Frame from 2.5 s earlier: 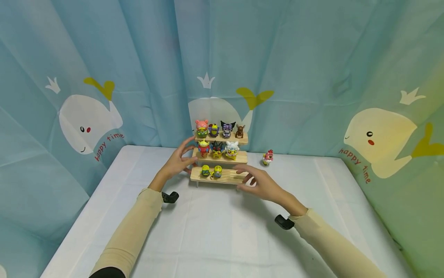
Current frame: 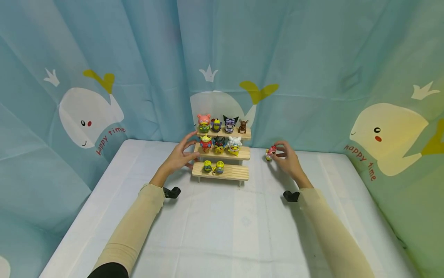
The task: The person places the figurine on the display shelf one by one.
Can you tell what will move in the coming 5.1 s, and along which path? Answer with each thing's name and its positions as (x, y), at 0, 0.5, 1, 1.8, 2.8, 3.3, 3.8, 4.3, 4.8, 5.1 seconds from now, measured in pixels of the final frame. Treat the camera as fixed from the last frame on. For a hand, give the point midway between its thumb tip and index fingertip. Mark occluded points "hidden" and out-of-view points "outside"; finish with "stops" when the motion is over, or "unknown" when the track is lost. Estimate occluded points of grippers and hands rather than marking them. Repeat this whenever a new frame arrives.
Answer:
pink and red hooded figurine: (271, 153) (271, 153) (271, 153) (270, 151) (275, 155) (267, 157) (253, 160) (240, 162) (235, 165) (234, 166)
right hand: (282, 150) (280, 150) (280, 150) (280, 148) (284, 152) (277, 155) (262, 157) (250, 159) (245, 161) (244, 161)

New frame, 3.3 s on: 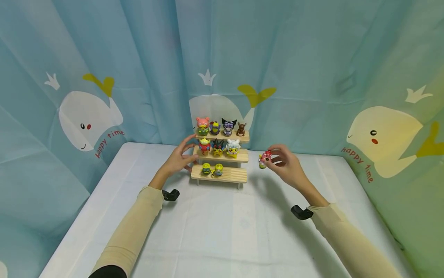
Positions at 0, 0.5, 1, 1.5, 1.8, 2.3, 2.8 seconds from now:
pink and red hooded figurine: (265, 159) (251, 162) (239, 164) (234, 167) stops
right hand: (275, 157) (260, 159) (248, 161) (244, 163) stops

